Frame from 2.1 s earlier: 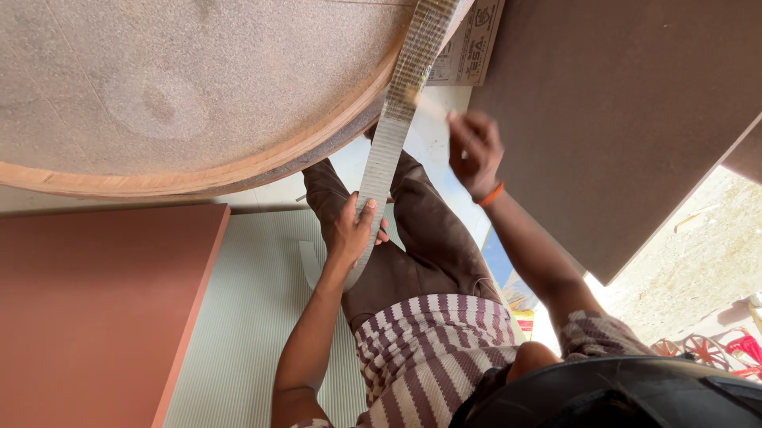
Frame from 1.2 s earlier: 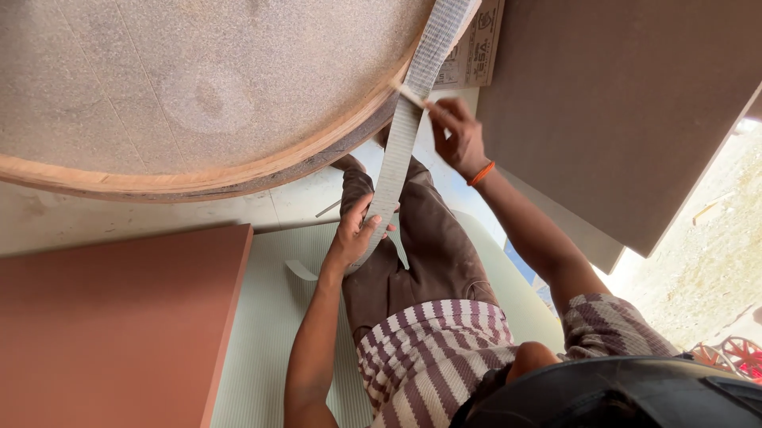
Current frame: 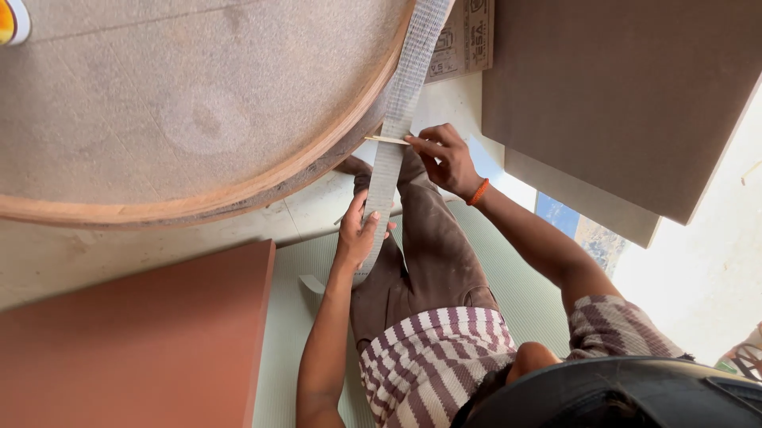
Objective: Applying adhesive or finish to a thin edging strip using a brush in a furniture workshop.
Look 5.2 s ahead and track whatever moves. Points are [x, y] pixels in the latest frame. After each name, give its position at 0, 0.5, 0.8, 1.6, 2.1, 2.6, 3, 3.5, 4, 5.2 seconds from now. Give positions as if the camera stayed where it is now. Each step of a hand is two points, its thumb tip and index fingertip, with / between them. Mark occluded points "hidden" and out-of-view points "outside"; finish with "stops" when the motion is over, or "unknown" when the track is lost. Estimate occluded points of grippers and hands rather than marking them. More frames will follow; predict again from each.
long grey ribbed edging strip: [394, 136] [387, 140] [391, 143] [384, 142] [392, 131] [334, 106] [275, 112] [245, 128] [237, 136] [230, 145]
flat wooden glue spreader stick: [391, 140] [407, 102] [423, 136] [421, 27] [417, 128] [333, 97] [281, 61] [294, 56] outside outside
left hand: [377, 211]/[376, 188] [377, 209]/[374, 187] [377, 210]/[373, 187] [376, 204]/[372, 182] [367, 211]/[365, 200] [329, 227]/[335, 214] [289, 190]/[303, 181] [285, 251]/[297, 241] [281, 247]/[291, 242] [278, 251]/[289, 247]
right hand: [422, 138]/[415, 129] [431, 133]/[420, 114] [444, 157]/[439, 147] [448, 52]/[438, 36] [439, 146]/[433, 135] [342, 129]/[333, 124] [270, 101]/[242, 85] [285, 85]/[291, 90] outside outside

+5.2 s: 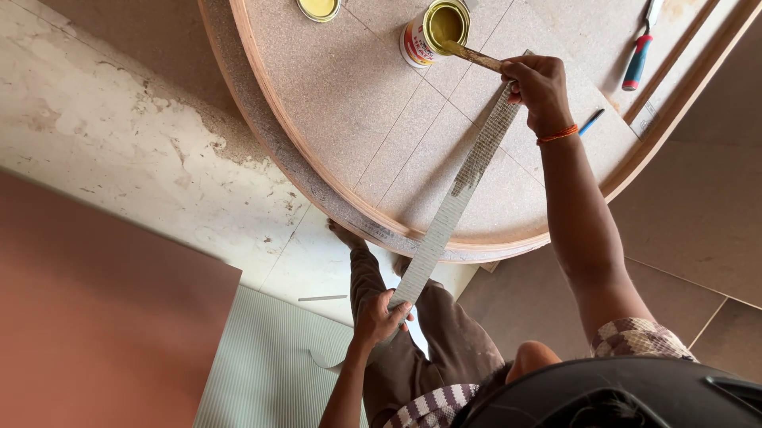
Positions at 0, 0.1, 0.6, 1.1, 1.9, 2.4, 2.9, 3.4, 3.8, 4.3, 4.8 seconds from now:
long grey ribbed edging strip: [450, 212] [450, 213] [448, 215] [447, 216] [450, 228] [452, 241] [455, 241] [455, 243] [455, 242] [455, 243] [495, 270]
flat wooden glue spreader stick: [476, 57] [471, 59] [479, 50] [467, 47] [474, 226] [475, 220] [502, 200] [469, 212] [471, 212] [488, 178] [488, 263]
left hand: [410, 302]/[410, 304] [410, 301]/[410, 305] [409, 305]/[408, 308] [407, 306]/[406, 308] [420, 313]/[418, 313] [435, 319]/[433, 312] [436, 322]/[434, 313] [441, 323]/[440, 312] [440, 321]/[439, 311] [441, 322]/[439, 314] [478, 353]/[474, 340]
right hand: [505, 68]/[500, 68] [502, 69]/[497, 70] [491, 76]/[488, 76] [484, 71]/[484, 51] [492, 245]/[491, 230] [482, 245]/[483, 231] [517, 225]/[512, 216] [492, 224]/[485, 220] [489, 236]/[485, 228] [507, 199]/[501, 193] [511, 282]/[499, 270]

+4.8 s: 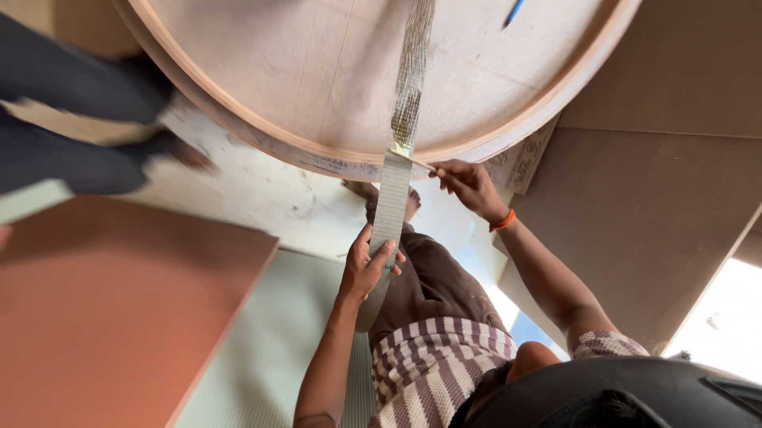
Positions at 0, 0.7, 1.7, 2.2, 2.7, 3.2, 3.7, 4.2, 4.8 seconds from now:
long grey ribbed edging strip: [399, 160] [522, 285] [195, 360] outside outside outside outside hidden outside
flat wooden glue spreader stick: [414, 160] [545, 249] [473, 154] outside outside outside hidden hidden outside
left hand: [394, 241]/[396, 232] [464, 375]/[473, 348] [200, 327]/[171, 277] unknown
right hand: [440, 174]/[430, 166] [547, 287]/[552, 265] [482, 191]/[462, 185] [284, 16]/[266, 8] outside outside unknown

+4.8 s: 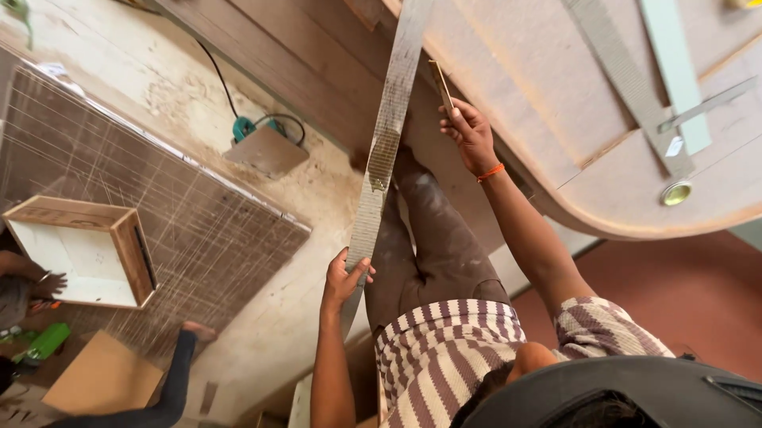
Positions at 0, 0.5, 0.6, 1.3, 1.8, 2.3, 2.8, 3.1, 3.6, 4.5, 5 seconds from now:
long grey ribbed edging strip: [377, 178] [365, 172] [363, 170] [362, 167] [366, 163] [368, 164] [361, 179] [362, 180] [366, 175] [369, 178] [374, 173]
flat wooden glue spreader stick: [442, 88] [398, 125] [397, 126] [397, 155] [403, 67] [389, 108] [369, 167] [365, 198] [385, 137] [384, 150] [393, 111]
left hand: [369, 260]/[368, 258] [344, 244]/[345, 244] [342, 243]/[342, 244] [343, 237]/[342, 239] [350, 238]/[348, 226] [359, 236]/[358, 220] [361, 237]/[359, 223] [356, 237]/[350, 218] [359, 235]/[358, 223] stops
right hand: [456, 112]/[448, 101] [415, 145]/[407, 130] [415, 147]/[407, 132] [421, 163]/[412, 156] [428, 91]/[420, 77] [414, 127]/[405, 117] [401, 182]/[385, 172] [395, 212]/[383, 201] [398, 162]/[396, 151] [409, 168]/[398, 158] [417, 124]/[413, 116]

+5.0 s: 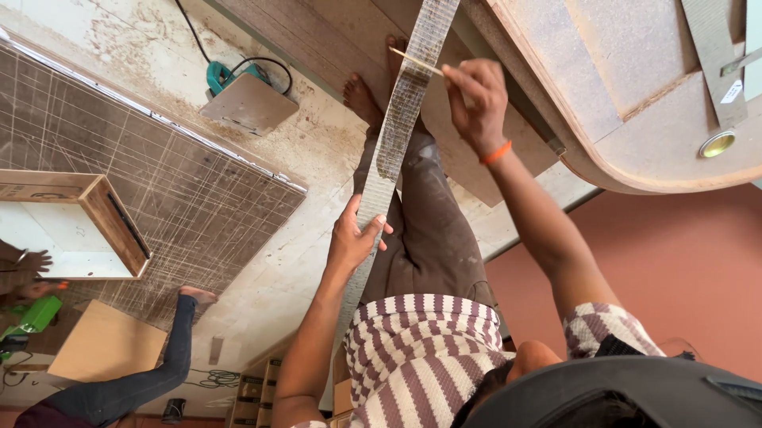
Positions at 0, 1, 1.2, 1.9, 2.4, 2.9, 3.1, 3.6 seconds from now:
flat wooden glue spreader stick: [419, 62] [388, 152] [416, 127] [446, 55] [407, 128] [413, 93] [376, 172] [433, 114]
left hand: [384, 214]/[380, 201] [385, 209]/[376, 190] [386, 210]/[375, 195] [393, 218]/[387, 202] [385, 230]/[391, 204] [384, 223]/[389, 201] stops
right hand: [449, 79]/[446, 69] [421, 164]/[404, 154] [433, 147]/[427, 142] [471, 89]/[463, 75] [439, 148]/[428, 139] [441, 123]/[433, 112] [421, 168]/[404, 158] [450, 137]/[444, 125]

